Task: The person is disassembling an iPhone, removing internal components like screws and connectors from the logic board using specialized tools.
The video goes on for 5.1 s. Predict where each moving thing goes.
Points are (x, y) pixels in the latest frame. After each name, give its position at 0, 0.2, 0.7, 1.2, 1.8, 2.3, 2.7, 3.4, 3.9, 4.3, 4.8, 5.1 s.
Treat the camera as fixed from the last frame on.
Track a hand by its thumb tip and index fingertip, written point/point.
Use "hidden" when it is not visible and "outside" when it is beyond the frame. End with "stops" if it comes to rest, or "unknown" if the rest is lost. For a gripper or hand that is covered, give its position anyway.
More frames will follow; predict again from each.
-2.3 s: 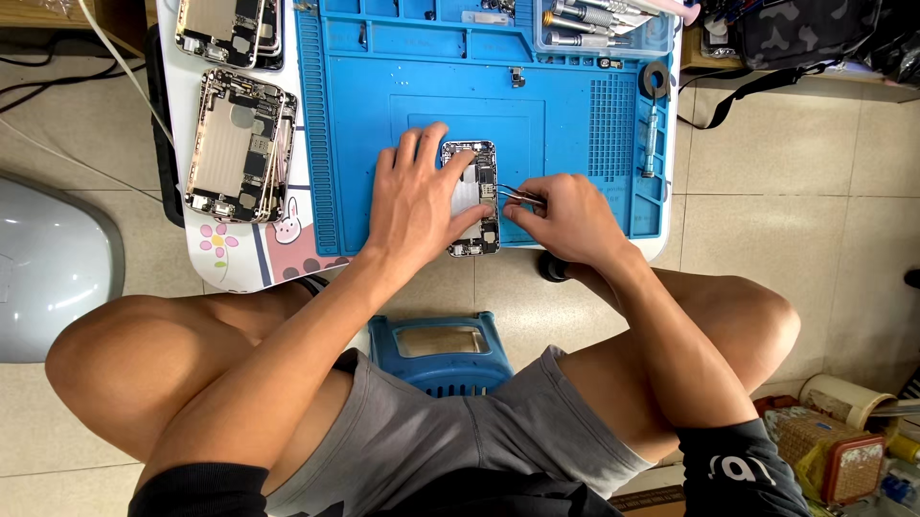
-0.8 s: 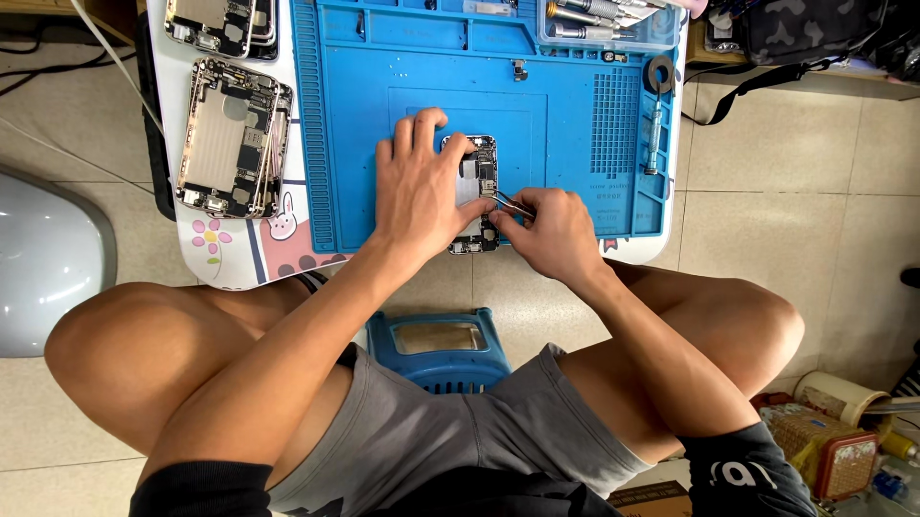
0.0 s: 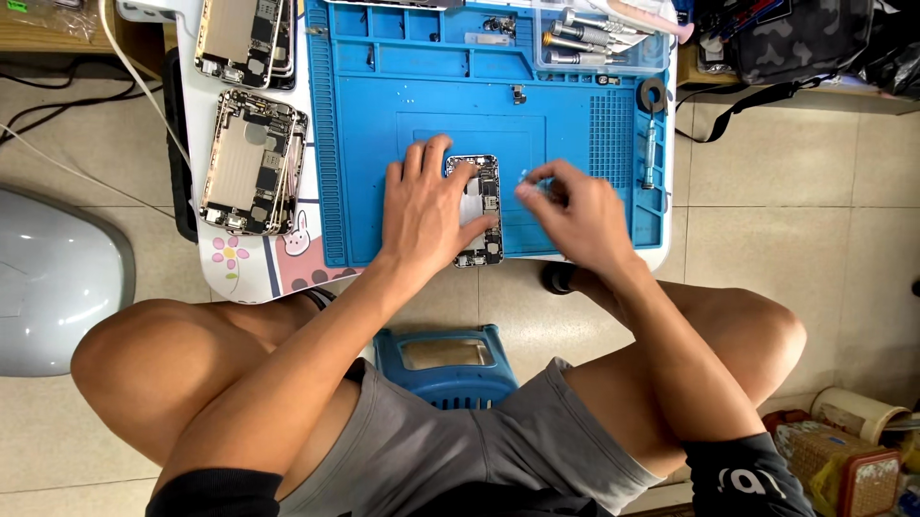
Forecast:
curved metal tweezers: (546, 191) (588, 160) (602, 151) (616, 179) (633, 184) stops
blue and silver precision screwdriver: (650, 154) (650, 154) (650, 154) (650, 154) (650, 154) (650, 154) (650, 154) (660, 135) (685, 153) (677, 134) (619, 137) (603, 130)
left hand: (493, 222)/(470, 177) (490, 223)/(470, 178) (492, 219)/(471, 174) (496, 216)/(471, 175) (483, 149)/(475, 145) (476, 89)/(476, 92) (464, 76)/(475, 95) (485, 76)/(485, 87) (487, 81)/(484, 90) (485, 81)/(483, 90) (511, 33)/(495, 35) (502, 101)/(507, 114)
right hand: (521, 189)/(528, 187) (576, 155)/(571, 157) (600, 160)/(601, 148) (610, 155)/(617, 137) (670, 149)/(676, 151) (665, 161)/(665, 165) (661, 158)/(662, 166) (652, 166)/(661, 163) (682, 170)/(685, 174) (670, 142)/(671, 131) (608, 140)/(605, 132) (588, 141)/(584, 136)

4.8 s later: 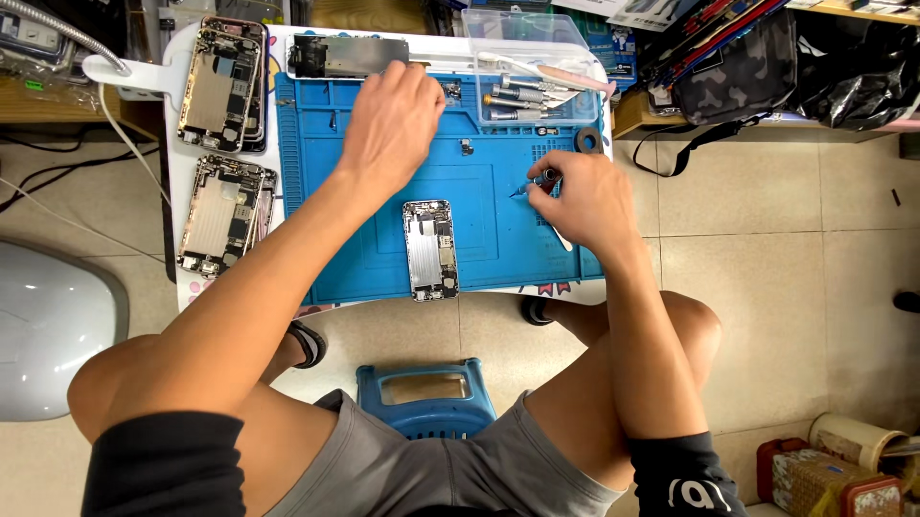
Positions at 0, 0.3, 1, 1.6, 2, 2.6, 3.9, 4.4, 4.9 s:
blue and silver precision screwdriver: (540, 182) (524, 177) (496, 188) (475, 174) (470, 175) (472, 178) (447, 181) (429, 181) (427, 184)
left hand: (440, 101)/(429, 102) (424, 159)/(433, 169) (422, 195)/(436, 195) (423, 192)/(439, 191) (423, 193)/(439, 192) (425, 196)/(439, 193) (445, 255)/(419, 220) (455, 270)/(418, 214) (455, 269)/(419, 214)
right hand: (533, 185)/(532, 178) (515, 187)/(514, 182) (472, 186)/(470, 187) (457, 180)/(460, 182) (454, 180)/(456, 183) (454, 182)/(455, 185) (439, 185)/(441, 187) (429, 187)/(429, 189) (426, 191)/(426, 190)

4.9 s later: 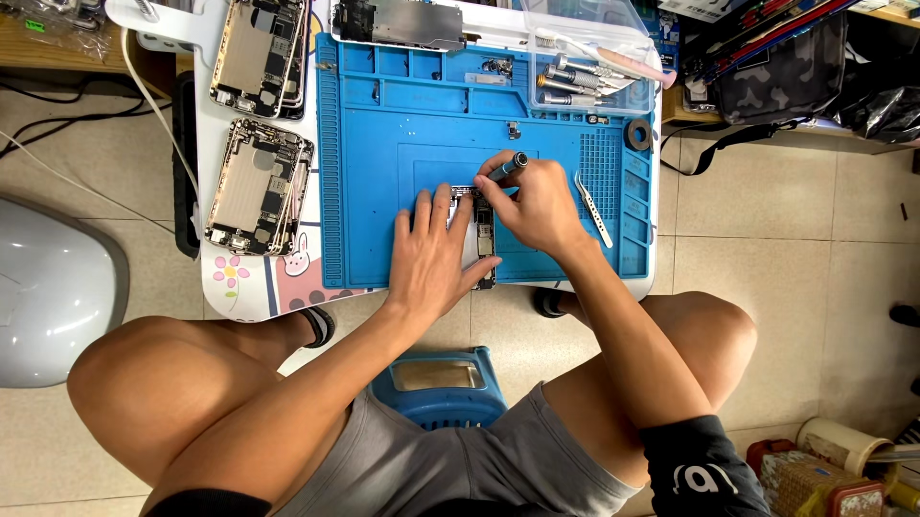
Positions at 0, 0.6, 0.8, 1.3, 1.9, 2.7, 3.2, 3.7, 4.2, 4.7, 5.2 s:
blue and silver precision screwdriver: (505, 171) (501, 173) (498, 174) (499, 170) (497, 178) (488, 174) (496, 176) (495, 178) (485, 179) hidden hidden
right hand: (481, 177)/(480, 175) (478, 176)/(478, 176) (478, 181)/(479, 178) (477, 182)/(498, 138) (482, 165)/(472, 155) (483, 168)/(487, 171) (477, 170)/(485, 166) (481, 173)/(487, 172) (486, 164)/(485, 164) (481, 169)/(482, 160) (474, 172)/(489, 175)

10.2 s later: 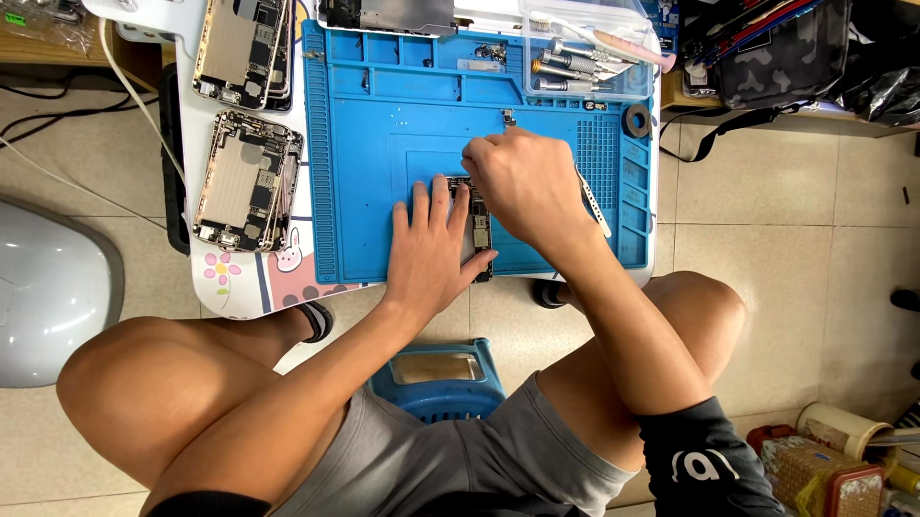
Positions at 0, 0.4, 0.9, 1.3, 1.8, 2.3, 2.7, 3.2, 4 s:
right hand: (480, 159)/(484, 167) (479, 164)/(482, 164) (475, 161)/(477, 153) (476, 164)/(480, 158) (479, 166)/(484, 170) (487, 168)/(495, 176) (482, 174)/(487, 182) (493, 174)/(493, 180) (532, 170)/(525, 156)

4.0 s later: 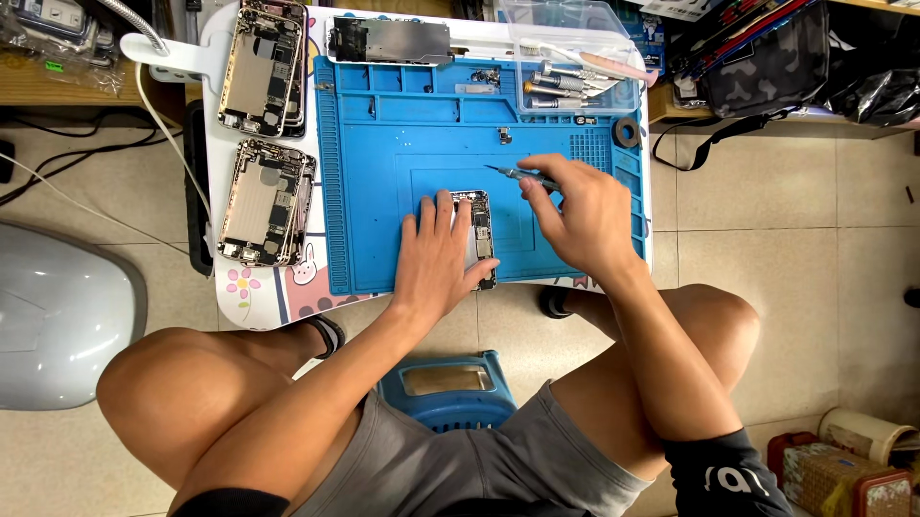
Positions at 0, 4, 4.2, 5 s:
blue and silver precision screwdriver: (528, 175) (634, 165) (636, 164) hidden
right hand: (527, 179)/(521, 168) (626, 166)/(652, 161) (628, 168)/(650, 163) (575, 132)/(574, 121)

